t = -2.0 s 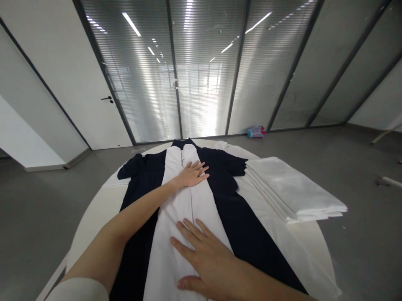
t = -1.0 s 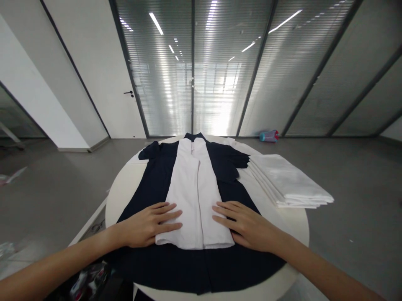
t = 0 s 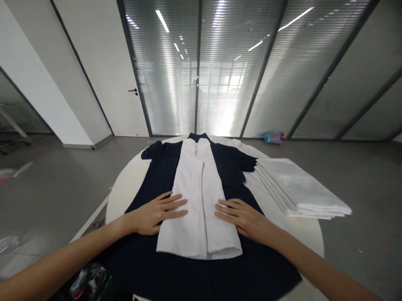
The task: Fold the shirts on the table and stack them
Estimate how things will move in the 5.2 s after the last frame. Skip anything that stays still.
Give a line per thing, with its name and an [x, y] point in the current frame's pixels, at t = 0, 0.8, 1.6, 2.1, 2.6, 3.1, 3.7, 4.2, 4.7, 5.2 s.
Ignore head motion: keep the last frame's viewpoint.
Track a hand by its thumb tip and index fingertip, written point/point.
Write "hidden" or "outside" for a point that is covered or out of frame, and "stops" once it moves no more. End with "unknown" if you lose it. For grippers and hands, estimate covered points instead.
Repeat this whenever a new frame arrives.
white shirt: [199, 197] [199, 174] stops
left hand: [171, 228]/[189, 214] [183, 175]/[177, 166] [188, 172]/[187, 165] [185, 167]/[182, 166] [185, 174]/[182, 167] [198, 171]/[196, 171] [205, 182]/[206, 167] [173, 192]/[172, 186] [179, 185]/[171, 188] [197, 182]/[198, 174]
right hand: [230, 221]/[212, 214] [218, 174]/[217, 177] [218, 175]/[220, 168] [217, 177]/[219, 169] [219, 178]/[220, 169] [217, 175]/[221, 167] [219, 176]/[221, 166] [220, 189]/[222, 173] [221, 193]/[223, 173] [202, 189]/[203, 174]

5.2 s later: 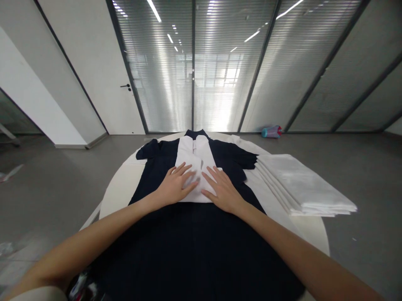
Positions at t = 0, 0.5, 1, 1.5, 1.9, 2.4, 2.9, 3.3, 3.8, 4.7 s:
left hand: [196, 184]/[197, 175] [200, 191]/[201, 175] [199, 193]/[201, 176] [200, 193]/[199, 175] [197, 180]/[197, 170] [195, 137]/[198, 133] [198, 140]/[196, 140] [199, 139]/[194, 139] [205, 127]/[201, 129] [186, 162]/[188, 159]

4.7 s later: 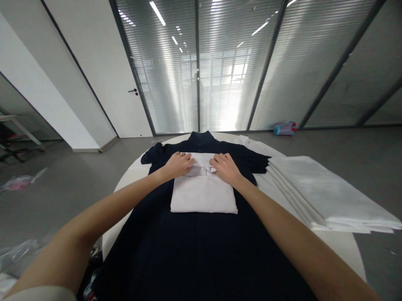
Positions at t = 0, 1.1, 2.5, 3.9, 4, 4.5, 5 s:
left hand: [191, 166]/[192, 163] [198, 176]/[197, 174] [188, 169]/[191, 168] [178, 212]/[182, 200] [178, 209]/[181, 197] [209, 186]/[208, 181] [200, 174]/[203, 165]
right hand: [215, 167]/[211, 165] [210, 171]/[206, 165] [211, 169]/[208, 169] [233, 205]/[227, 195] [232, 203]/[227, 195] [211, 181]/[212, 179] [210, 176]/[211, 168]

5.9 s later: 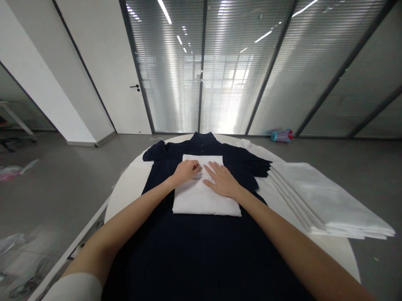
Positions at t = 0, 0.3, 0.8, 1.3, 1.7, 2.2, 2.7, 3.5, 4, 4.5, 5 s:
white shirt: [205, 186] [206, 186] [206, 186] [206, 184] [203, 189] [201, 194] [203, 194] [204, 197] stops
left hand: [199, 166]/[198, 170] [204, 170]/[208, 162] [222, 199]/[225, 185] [221, 203]/[222, 189] [219, 204]/[222, 196] [212, 224]/[221, 204] [203, 205]/[209, 195] [181, 203]/[182, 180] [201, 193]/[204, 180] [190, 192]/[187, 176] [182, 203]/[184, 176]
right hand: [204, 181]/[205, 166] [205, 177]/[205, 168] [200, 159]/[200, 156] [195, 158]/[197, 152] [193, 183]/[193, 171] [213, 196]/[203, 191] [226, 202]/[212, 195] [229, 216]/[216, 204] [197, 193]/[200, 178] [223, 190]/[227, 179] [224, 191]/[230, 177]

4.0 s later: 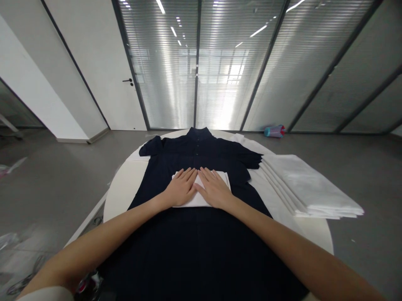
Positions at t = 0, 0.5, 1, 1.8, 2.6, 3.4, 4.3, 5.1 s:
white shirt: [201, 189] [201, 189] [201, 189] [264, 172] [315, 178] stops
navy short-sleeved shirt: [199, 217] [199, 217] [199, 217] [199, 217] [199, 217] [199, 217] [199, 217] [196, 198]
left hand: [197, 184]/[200, 173] [187, 183]/[184, 169] [179, 193]/[181, 169] [224, 161]/[213, 148] [286, 154]/[282, 147] [306, 177]/[306, 166] [185, 149]/[183, 146] [144, 145]/[142, 144]
right hand: [193, 184]/[196, 171] [218, 181]/[222, 171] [219, 181]/[225, 169] [290, 169]/[289, 159] [328, 193]/[353, 187] [293, 162]/[288, 153] [216, 148]/[217, 144] [210, 157]/[213, 151]

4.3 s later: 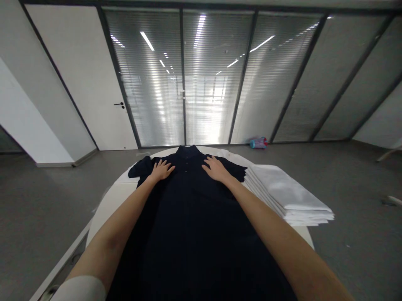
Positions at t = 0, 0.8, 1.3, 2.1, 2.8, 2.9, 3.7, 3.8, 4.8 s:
left hand: [174, 168]/[172, 164] [133, 167]/[131, 166] [131, 169]/[128, 169] [161, 180]/[164, 178] [157, 170]/[158, 169] [155, 174]/[153, 168] [165, 180]/[166, 171] [166, 183]/[167, 174] [169, 167]/[162, 161]
right hand: [202, 166]/[203, 161] [197, 174]/[200, 167] stops

